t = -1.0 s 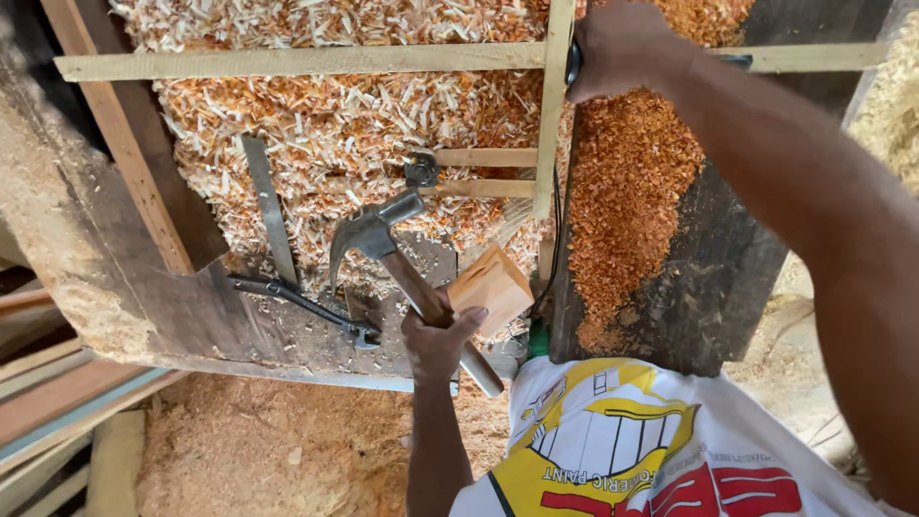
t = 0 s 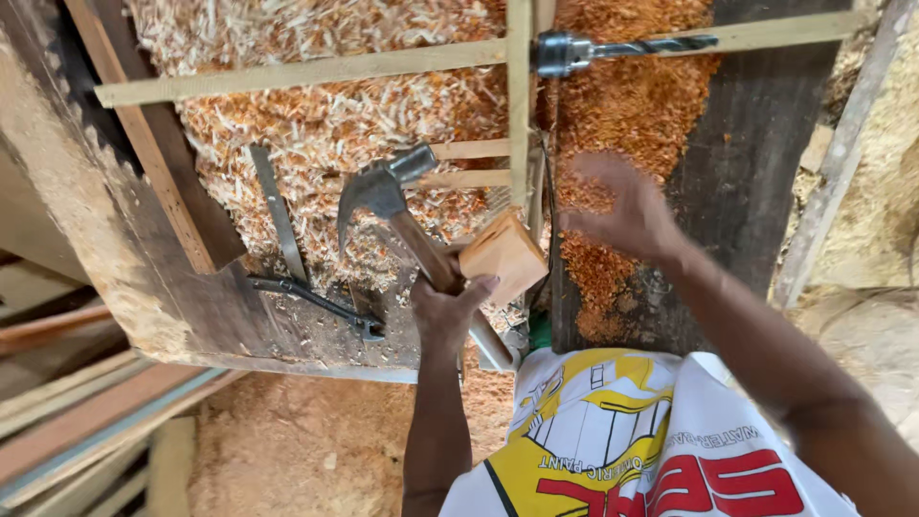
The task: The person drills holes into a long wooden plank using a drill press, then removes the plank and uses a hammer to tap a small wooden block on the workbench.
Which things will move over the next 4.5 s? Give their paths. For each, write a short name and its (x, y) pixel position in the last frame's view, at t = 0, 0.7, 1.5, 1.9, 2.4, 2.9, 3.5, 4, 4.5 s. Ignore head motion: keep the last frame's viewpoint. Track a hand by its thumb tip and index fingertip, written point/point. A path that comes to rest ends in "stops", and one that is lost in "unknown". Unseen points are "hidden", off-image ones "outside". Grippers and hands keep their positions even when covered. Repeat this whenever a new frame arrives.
claw hammer with wooden handle: (416, 241) (488, 137) (634, 18) (593, 36) (590, 36) (587, 36) (592, 31) (597, 28) (585, 47)
small wooden block: (504, 257) (578, 49) (556, 47) (543, 55) (520, 36) (505, 48) (512, 32) (521, 51) (511, 52)
left hand: (489, 279)/(463, 266) (531, 197)/(497, 190) (610, 97)/(572, 77) (562, 77)/(542, 43) outside (565, 75)/(536, 38) outside (575, 72)/(540, 21) (557, 93)/(518, 69)
right hand: (563, 217)/(579, 162) (598, 77)/(589, 69) (556, 79)/(561, 75) (542, 68)/(543, 76) (512, 63)/(518, 61) (493, 65)/(499, 61) (502, 66)/(510, 60) (518, 69)/(524, 55) (498, 72)/(507, 64)

